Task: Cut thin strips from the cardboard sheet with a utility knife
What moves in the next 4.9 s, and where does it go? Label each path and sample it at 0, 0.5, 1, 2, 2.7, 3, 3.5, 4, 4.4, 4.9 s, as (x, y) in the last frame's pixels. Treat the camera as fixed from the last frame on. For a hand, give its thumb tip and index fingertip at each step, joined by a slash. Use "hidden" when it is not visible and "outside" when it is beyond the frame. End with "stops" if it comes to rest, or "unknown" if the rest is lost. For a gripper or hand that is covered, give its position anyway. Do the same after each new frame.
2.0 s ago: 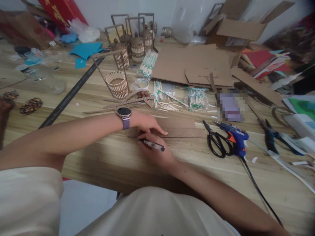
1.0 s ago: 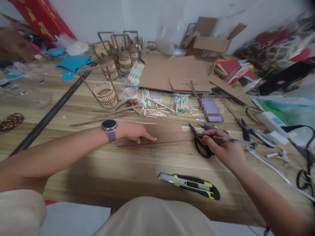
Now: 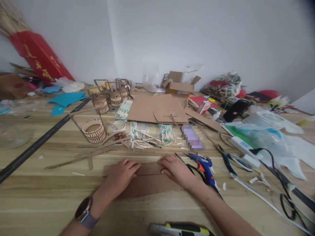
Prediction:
yellow and black utility knife: (182, 229) (182, 229) (182, 229) (182, 229) (182, 229) (175, 234) (174, 201) (173, 206) (174, 211) (172, 207)
rectangular cardboard sheet: (148, 181) (148, 181) (144, 175) stops
long cardboard straightedge strip: (147, 170) (144, 165) (142, 157) stops
left hand: (132, 174)/(140, 166) (137, 181)/(137, 176) (142, 206)/(141, 171) (144, 199)/(142, 167) (144, 196)/(142, 164) (141, 195)/(142, 164) stops
right hand: (162, 170)/(157, 165) (159, 171)/(157, 162) (157, 159)/(154, 154) (189, 166)/(186, 166) (179, 182)/(178, 179) outside/(176, 228) (166, 203)/(164, 192) (167, 202)/(162, 192) (167, 211)/(161, 194) (164, 199)/(159, 191)

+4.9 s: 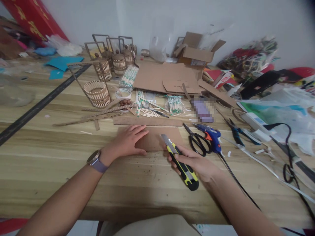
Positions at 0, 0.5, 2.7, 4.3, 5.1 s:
yellow and black utility knife: (181, 163) (164, 146) hidden hidden hidden
left hand: (147, 155)/(148, 132) (147, 157)/(149, 132) (147, 155)/(149, 133) (143, 137)/(144, 125) (144, 137)/(144, 125)
right hand: (173, 155)/(167, 151) (159, 148)/(158, 145) (166, 145)/(154, 146) (163, 147)/(155, 150) (173, 146)/(163, 149)

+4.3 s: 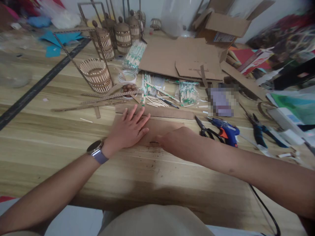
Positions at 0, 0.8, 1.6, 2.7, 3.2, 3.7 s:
right hand: (169, 142)/(159, 143) (181, 142)/(169, 143) (188, 144)/(173, 140) unknown

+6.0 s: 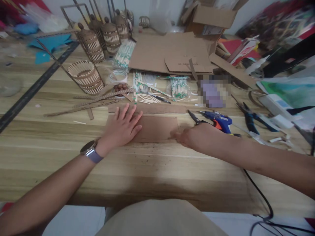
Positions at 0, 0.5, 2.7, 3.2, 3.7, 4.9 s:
left hand: (141, 126)/(141, 112) (140, 126)/(141, 112) (139, 129)/(147, 124) stops
right hand: (186, 136)/(173, 133) (197, 138)/(192, 138) (147, 139)/(142, 142) unknown

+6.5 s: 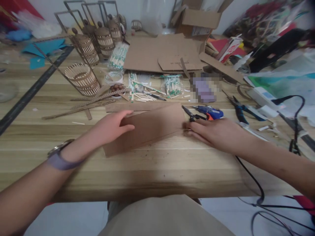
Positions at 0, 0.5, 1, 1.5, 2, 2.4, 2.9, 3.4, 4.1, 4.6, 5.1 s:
yellow and black utility knife: hidden (189, 146) (176, 129) (163, 132) (160, 131) (166, 132) (170, 134) (182, 138) (158, 130) (160, 131) (172, 128)
rectangular cardboard sheet: (145, 130) (129, 132) (136, 138) stops
left hand: (135, 125)/(134, 114) (139, 144)/(129, 147) (145, 157)/(141, 162) (151, 117)/(152, 105) stops
right hand: (189, 132)/(188, 129) (165, 140)/(166, 135) (165, 130)/(167, 127) (158, 131)/(159, 130) (164, 129)/(160, 131) (179, 132)/(167, 133) (184, 135)/(169, 132) (198, 139)/(177, 136) (157, 130)/(159, 130) (165, 130)/(161, 131) unknown

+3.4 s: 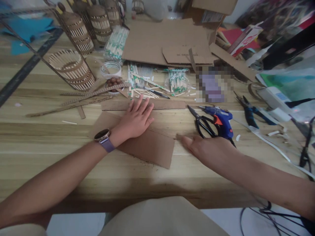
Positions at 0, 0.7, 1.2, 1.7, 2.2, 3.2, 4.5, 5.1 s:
yellow and black utility knife: (186, 143) (161, 134) (162, 135) (176, 132) (191, 130) (194, 130) (191, 127) (205, 135)
rectangular cardboard sheet: (136, 141) (136, 141) (136, 141) (136, 141) (137, 141) (140, 148) (144, 145) (144, 145)
right hand: (203, 144)/(180, 138) (159, 132)/(161, 132) (168, 132)/(163, 133) unknown

